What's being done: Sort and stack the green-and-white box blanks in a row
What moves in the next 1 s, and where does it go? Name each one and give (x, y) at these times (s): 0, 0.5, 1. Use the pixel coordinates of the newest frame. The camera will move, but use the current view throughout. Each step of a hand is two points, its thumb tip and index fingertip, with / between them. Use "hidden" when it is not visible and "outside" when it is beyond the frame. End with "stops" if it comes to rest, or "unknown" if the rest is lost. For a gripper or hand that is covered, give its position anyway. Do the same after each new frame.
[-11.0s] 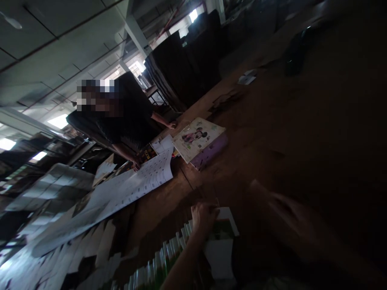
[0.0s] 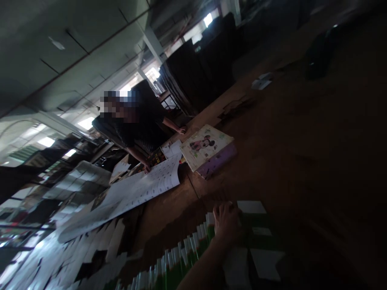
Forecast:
green-and-white box blank: (259, 235) (242, 228) hidden
left hand: (244, 225)/(241, 211) (236, 207)/(231, 201) (231, 210)/(234, 211)

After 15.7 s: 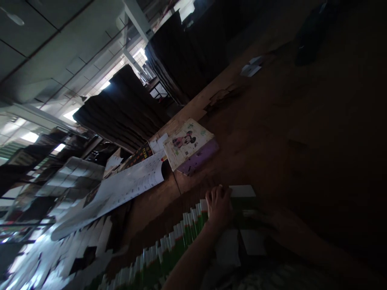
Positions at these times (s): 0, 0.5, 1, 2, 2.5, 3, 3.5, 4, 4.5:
green-and-white box blank: (247, 216) (241, 215) (229, 226) hidden hidden hidden hidden hidden hidden
green-and-white box blank: hidden hidden hidden (252, 215) (236, 218) hidden hidden hidden hidden
green-and-white box blank: hidden hidden hidden hidden hidden (253, 213) (252, 213) (242, 207) (235, 220)
left hand: (234, 208)/(231, 190) (224, 190)/(221, 180) (223, 195)/(226, 196) (237, 206)/(234, 187) (226, 193)/(227, 187) (226, 193)/(229, 194) (238, 200)/(235, 185) (228, 184)/(226, 177) (229, 189)/(230, 192)
right hand: (258, 226)/(245, 214) (248, 216)/(252, 222) unknown

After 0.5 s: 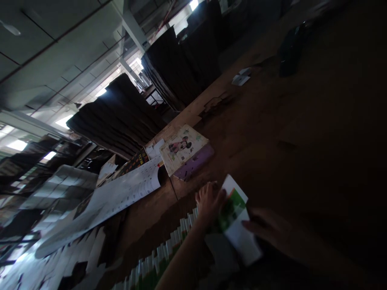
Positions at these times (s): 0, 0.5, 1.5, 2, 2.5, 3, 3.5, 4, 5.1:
green-and-white box blank: (237, 217) (226, 230) hidden hidden hidden hidden hidden hidden hidden
green-and-white box blank: hidden hidden (248, 217) (232, 221) hidden hidden hidden hidden hidden
green-and-white box blank: hidden hidden hidden hidden (249, 216) (248, 216) (237, 209) (232, 223) hidden
left hand: (220, 193)/(217, 184) (219, 199)/(223, 200) (234, 209)/(230, 191) (222, 197)/(223, 191) (222, 197)/(225, 198) (234, 203)/(230, 188) (224, 187)/(222, 181) (225, 193)/(226, 195) (237, 193)/(230, 178)

